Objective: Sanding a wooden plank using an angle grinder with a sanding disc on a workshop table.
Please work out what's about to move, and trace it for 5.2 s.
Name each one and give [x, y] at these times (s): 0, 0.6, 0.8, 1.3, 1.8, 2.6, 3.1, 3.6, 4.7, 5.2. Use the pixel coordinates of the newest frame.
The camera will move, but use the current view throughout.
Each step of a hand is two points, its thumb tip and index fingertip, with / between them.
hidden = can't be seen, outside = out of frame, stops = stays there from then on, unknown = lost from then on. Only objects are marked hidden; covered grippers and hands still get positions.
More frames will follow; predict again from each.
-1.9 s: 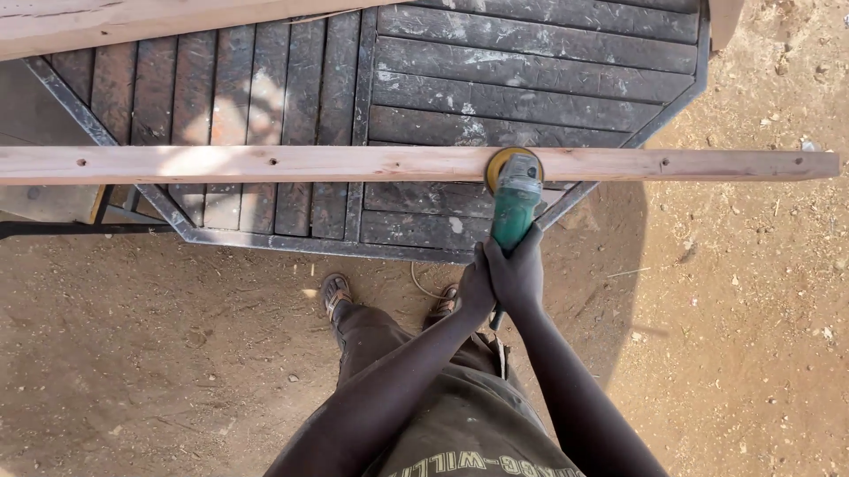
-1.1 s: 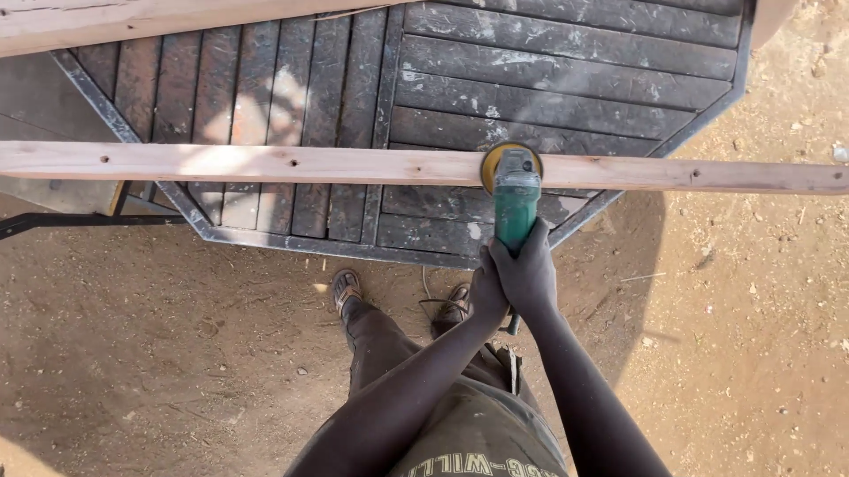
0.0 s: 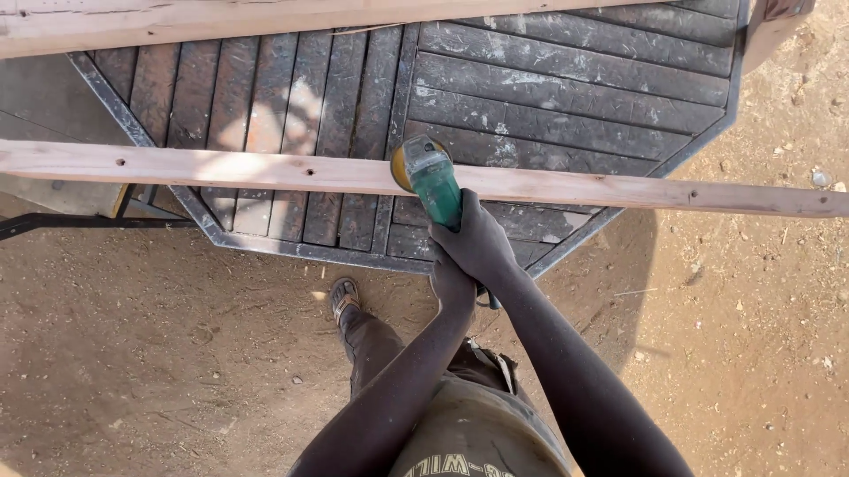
green angle grinder with sanding disc: [436, 188] [680, 226] [611, 214] [251, 172] [1, 161] [511, 212] [707, 227] [488, 211] outside [674, 230]
long narrow wooden plank with drilled holes: [451, 180] [451, 180] [451, 180] [451, 180] [451, 180] [451, 180] [451, 180] [451, 180] [435, 185] [380, 186]
left hand: [487, 244]/[497, 276] [640, 249]/[628, 282] [587, 249]/[583, 280] [297, 213]/[337, 234] [78, 181]/[151, 201] [548, 267]/[552, 293] [682, 253]/[670, 282] [548, 259]/[548, 285] [610, 203]/[603, 200] [472, 193]/[471, 181]
right hand: [430, 228]/[456, 203] [652, 240]/[679, 253] [591, 237]/[618, 242] [227, 215]/[266, 186] [2, 204]/[35, 171] [518, 259]/[539, 229] [686, 252]/[712, 256] [501, 258]/[520, 231] [845, 250]/outside [671, 270]/[690, 241]

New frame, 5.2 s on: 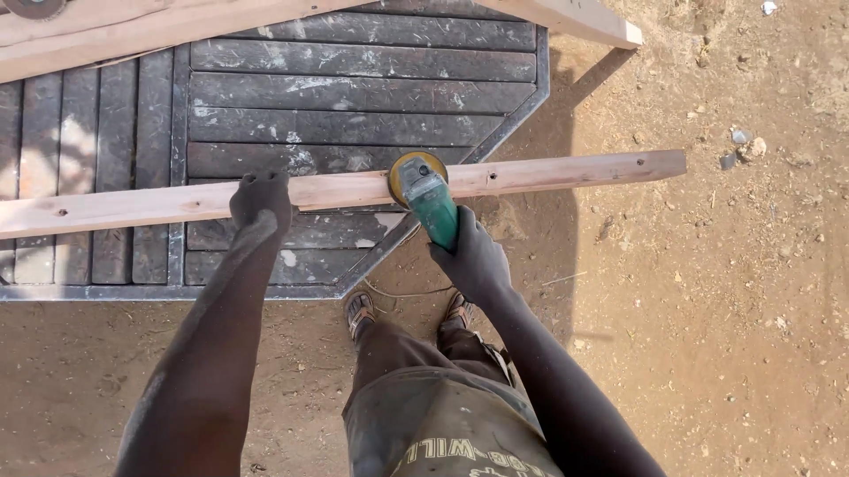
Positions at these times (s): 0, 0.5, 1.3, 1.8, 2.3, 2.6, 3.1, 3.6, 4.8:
green angle grinder with sanding disc: [432, 207] [567, 200] [564, 215] [418, 206] [630, 179] [700, 169] [632, 170] [708, 176] [702, 188]
long narrow wooden plank with drilled holes: [202, 203] [211, 195] [223, 188] [228, 193] [184, 209] [187, 209] [173, 207] [171, 209] [161, 210]
left hand: [286, 196]/[284, 185] [289, 168]/[283, 179] [293, 175]/[289, 181] [292, 164]/[272, 168] [436, 153]/[419, 149] [452, 131]/[438, 152] [453, 139]/[445, 153] [451, 139]/[443, 154] [439, 146]/[434, 154]
right hand: [433, 249]/[457, 215] [538, 222]/[572, 228] [534, 236]/[574, 238] [412, 248]/[443, 218] [608, 209]/[642, 202] [667, 183]/[698, 195] [621, 203]/[647, 190] [678, 198]/[710, 204] [678, 212]/[708, 212]

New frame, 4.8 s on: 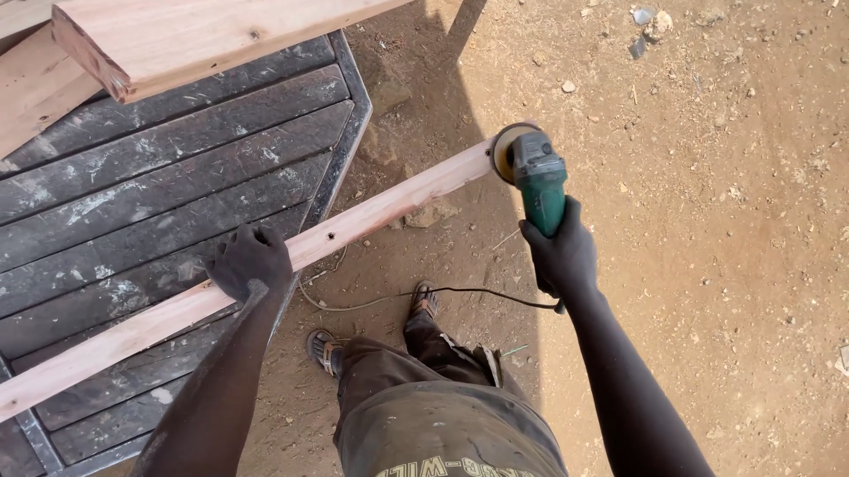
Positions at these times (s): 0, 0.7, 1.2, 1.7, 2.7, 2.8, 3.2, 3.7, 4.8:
green angle grinder with sanding disc: [541, 187] [440, 220] [426, 239] [489, 226] [551, 177] [572, 160] [398, 224] [321, 279] [193, 381]
long narrow wooden plank with drilled holes: [20, 394] [17, 399] [12, 400] [16, 400] [12, 401] [10, 403] [2, 408] stops
left hand: [263, 228]/[263, 237] [257, 232]/[259, 242] [248, 227]/[253, 232] [174, 270]/[160, 275] [151, 279]/[157, 288] [149, 279]/[156, 289] [138, 286]/[134, 287] [86, 360]/[103, 357] [202, 406]/[252, 370]
right hand: [522, 225]/[559, 206] [440, 267]/[467, 230] [419, 284]/[452, 253] [465, 261]/[508, 247] [531, 206]/[567, 202] [549, 187]/[585, 181] [386, 267]/[427, 242] [300, 314]/[353, 291] [176, 453]/[220, 398]

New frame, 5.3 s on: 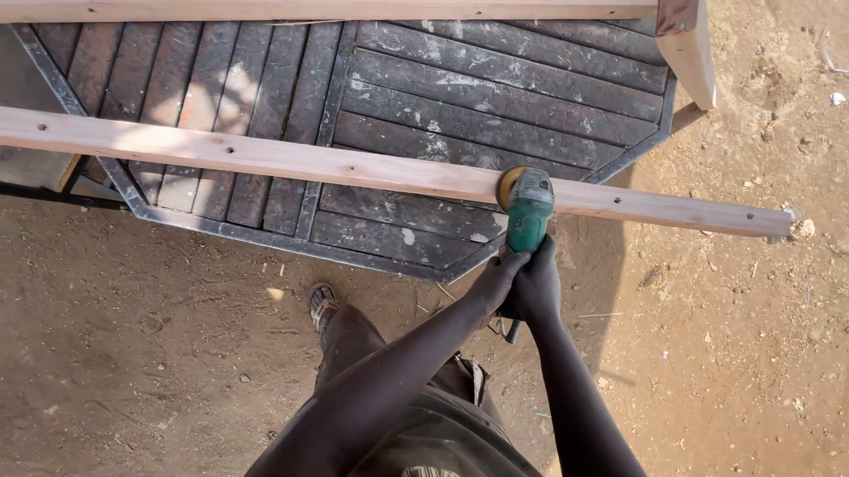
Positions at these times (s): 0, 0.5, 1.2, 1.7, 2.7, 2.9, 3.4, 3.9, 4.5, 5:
green angle grinder with sanding disc: [528, 219] [127, 157] [317, 197] [79, 138] outside outside [228, 173] [377, 300] [358, 294] [219, 159]
long narrow wooden plank with drilled holes: [356, 167] [356, 167] [356, 167] [356, 167] [356, 167] [356, 167] [356, 167] [363, 170] [428, 141] [409, 148]
left hand: [551, 248]/[528, 255] [150, 188]/[186, 192] [316, 235]/[331, 247] [86, 170]/[141, 188] outside outside [206, 210]/[244, 225] [237, 148]/[259, 127] [240, 134]/[255, 90] [184, 210]/[223, 240]
right hand: [503, 247]/[536, 242] [150, 207]/[174, 170] [269, 230]/[320, 221] [11, 161]/[93, 143] outside outside [180, 202]/[225, 197] [354, 311]/[367, 318] [323, 318]/[343, 316] [155, 182]/[211, 184]

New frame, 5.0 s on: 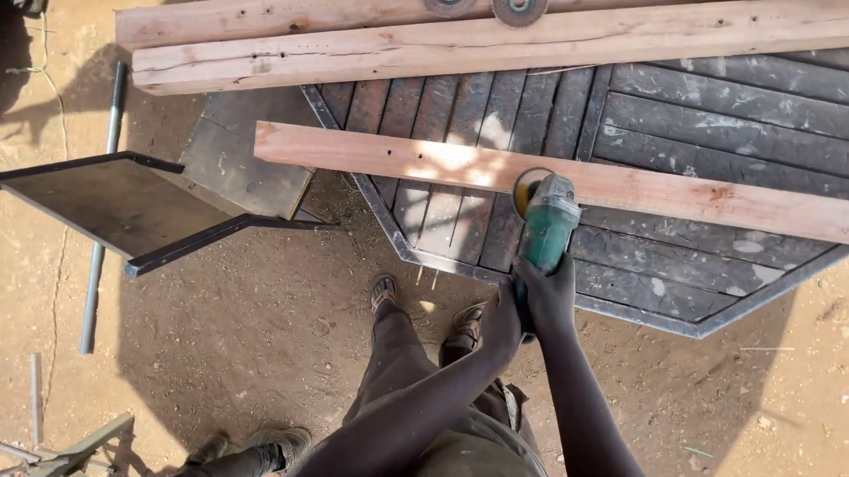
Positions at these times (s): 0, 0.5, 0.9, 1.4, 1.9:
green angle grinder with sanding disc: [548, 231] [422, 175] [274, 149] [373, 163] [385, 191]
left hand: [505, 275]/[524, 299] [393, 209]/[413, 238] [265, 195]/[315, 213] [246, 124]/[260, 134] [219, 171]/[267, 171]
right hand: [510, 258]/[540, 255] [384, 205]/[428, 195] [237, 186]/[286, 159] [339, 191]/[380, 190] [359, 224]/[391, 223]

